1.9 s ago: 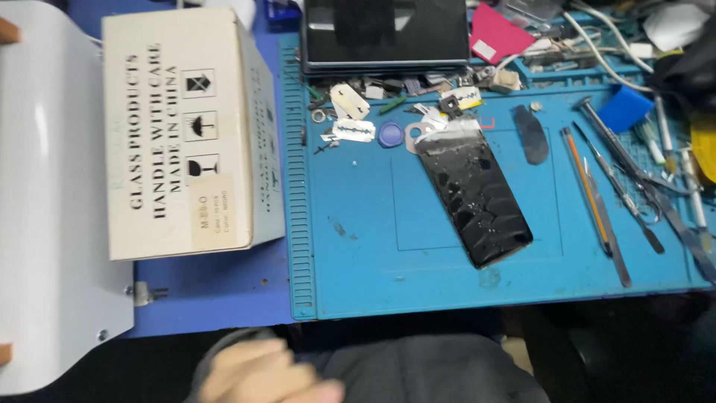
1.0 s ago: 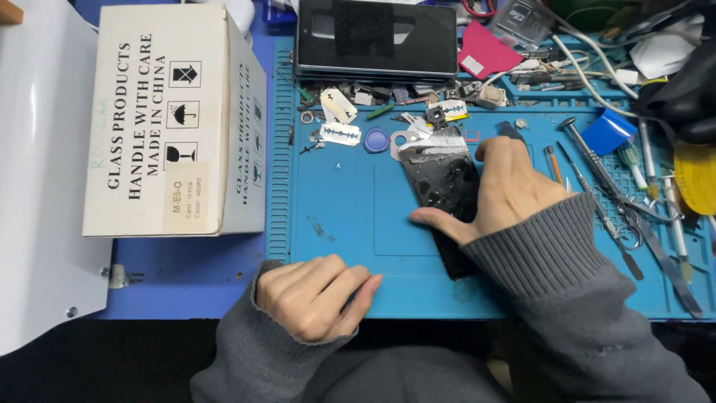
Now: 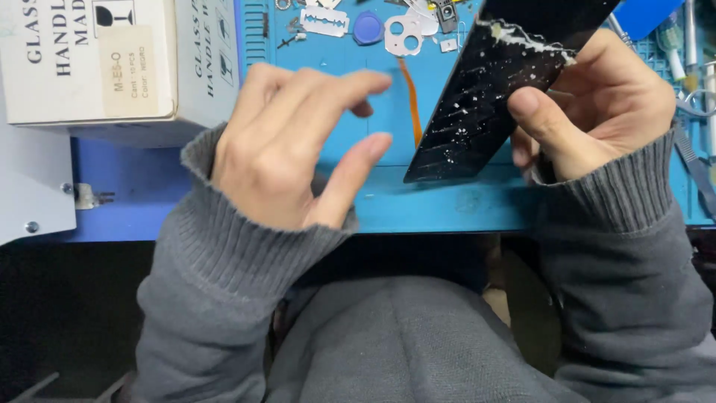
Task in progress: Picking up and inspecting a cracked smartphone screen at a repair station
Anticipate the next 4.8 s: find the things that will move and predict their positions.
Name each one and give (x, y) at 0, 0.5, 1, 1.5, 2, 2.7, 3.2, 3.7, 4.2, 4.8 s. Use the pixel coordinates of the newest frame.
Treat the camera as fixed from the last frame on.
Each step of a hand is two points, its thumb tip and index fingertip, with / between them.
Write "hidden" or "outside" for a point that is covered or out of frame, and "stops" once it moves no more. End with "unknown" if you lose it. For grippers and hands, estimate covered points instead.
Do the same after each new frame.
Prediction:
cracked black smartphone screen: (498, 78) (458, 133) (469, 137) (467, 112) (472, 114) (468, 126) (471, 123) (470, 112) (469, 122) (466, 110)
left hand: (386, 138)/(384, 95) (432, 136)/(414, 91) (440, 125)/(434, 120) (436, 125)/(427, 129) (504, 80)/(465, 86) (493, 88)/(454, 102) (498, 84)/(475, 92) (512, 82)/(471, 94) (497, 93)/(471, 90) (491, 87)/(466, 88)
right hand: (512, 90)/(540, 74) (479, 127)/(492, 94) (481, 161)/(496, 102) (509, 99)/(508, 96) (510, 113)/(496, 101) (513, 116)/(487, 109) (514, 116)/(490, 116) (512, 112)/(492, 126) (508, 106)/(493, 126) (500, 99)/(485, 126)

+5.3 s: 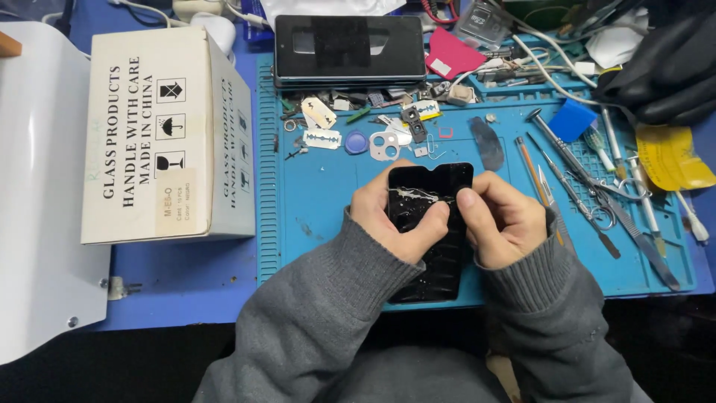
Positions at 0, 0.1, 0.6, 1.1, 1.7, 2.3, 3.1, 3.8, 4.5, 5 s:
left hand: (442, 199)/(432, 194) (445, 196)/(433, 194) (443, 197)/(429, 192) (440, 196)/(431, 192) (450, 201)/(432, 190) (452, 201)/(432, 189) (452, 193)/(438, 181) (452, 205)/(430, 194) (454, 210)/(430, 198) (452, 201)/(435, 197)
right hand: (465, 193)/(455, 213) (463, 200)/(455, 207) (458, 191)/(452, 211) (479, 189)/(458, 212) (471, 195)/(452, 214) (474, 192)/(453, 211) (471, 204)/(456, 217) (478, 202)/(453, 203) (471, 202)/(460, 216) (475, 210)/(454, 208)

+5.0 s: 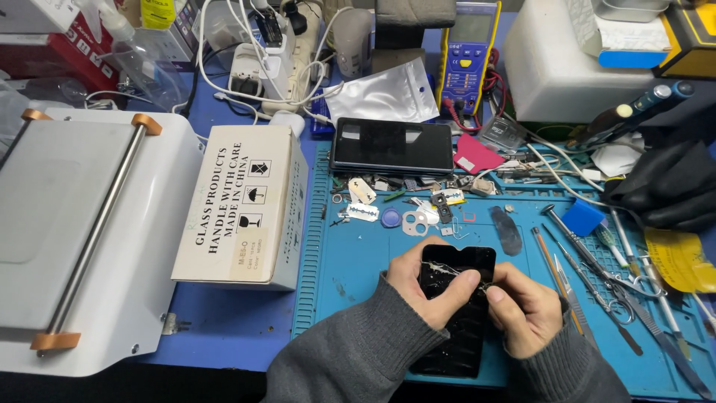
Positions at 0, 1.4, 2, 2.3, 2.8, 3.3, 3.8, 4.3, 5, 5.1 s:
right hand: (494, 285)/(475, 282) (478, 268)/(477, 292) (489, 270)/(480, 294) (484, 285)/(475, 289) (485, 284)/(475, 288) (489, 281)/(479, 292) (492, 276)/(476, 289) (500, 274)/(487, 294) (487, 269)/(475, 296) (488, 272)/(478, 298)

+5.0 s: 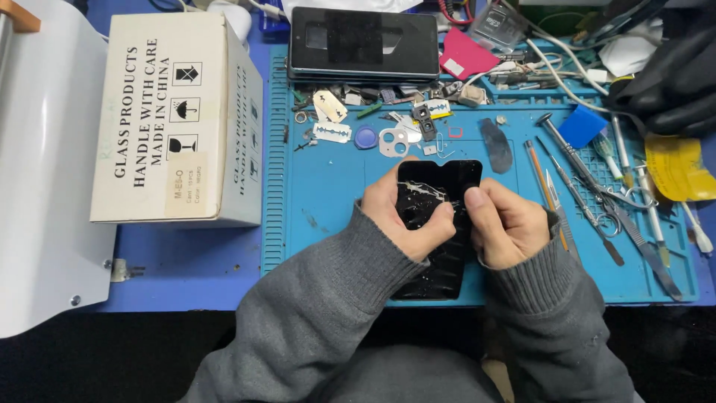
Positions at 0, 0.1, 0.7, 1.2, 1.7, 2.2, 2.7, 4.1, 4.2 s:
left hand: (448, 201)/(440, 193) (448, 201)/(441, 195) (456, 203)/(439, 191) (466, 203)/(447, 183) (458, 201)/(447, 182) (458, 195)/(447, 186) (458, 196)/(444, 186) (445, 186)/(435, 181) (442, 189)/(433, 186)
right hand: (475, 192)/(460, 223) (476, 196)/(464, 225) (481, 196)/(465, 226) (488, 200)/(464, 224) (478, 213)/(468, 229) (475, 211)/(461, 217) (472, 207)/(461, 228) (462, 210)/(449, 176) (466, 200)/(452, 183)

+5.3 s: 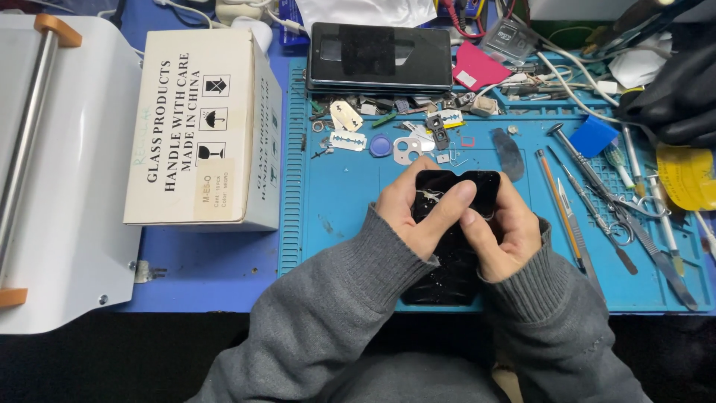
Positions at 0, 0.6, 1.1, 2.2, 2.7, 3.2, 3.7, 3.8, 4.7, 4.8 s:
left hand: (460, 191)/(449, 199) (454, 195)/(440, 207) (460, 208)/(441, 209) (451, 206)/(436, 210) (452, 197)/(446, 210) (453, 193)/(446, 207) (453, 217)/(445, 203) (448, 207)/(446, 202) (451, 197)/(445, 199) (449, 200)/(444, 197)

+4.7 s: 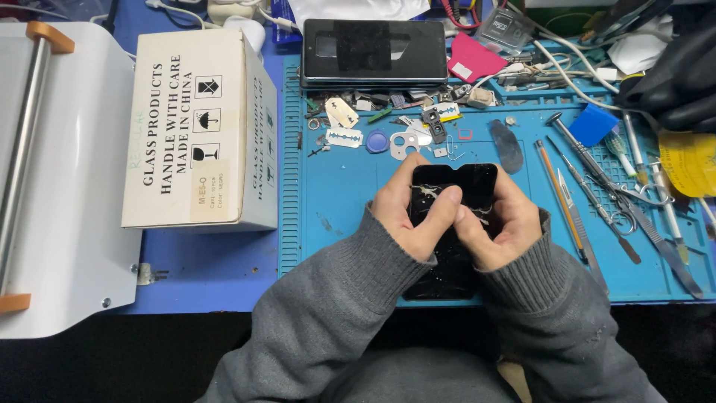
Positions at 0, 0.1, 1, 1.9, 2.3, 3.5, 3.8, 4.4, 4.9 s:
left hand: (447, 191)/(442, 192) (445, 193)/(441, 191) (440, 202)/(437, 190) (431, 189)/(434, 176) (449, 200)/(438, 197) (441, 187)/(437, 191) (441, 193)/(437, 194) (432, 183)/(428, 197) (430, 194)/(431, 198)
right hand: (449, 200)/(456, 195) (459, 201)/(457, 193) (462, 187)/(455, 193) (446, 189)/(452, 198) (479, 188)/(464, 202) (448, 198)/(457, 203) (462, 197)/(458, 201) (449, 196)/(467, 197) (452, 187)/(465, 199)

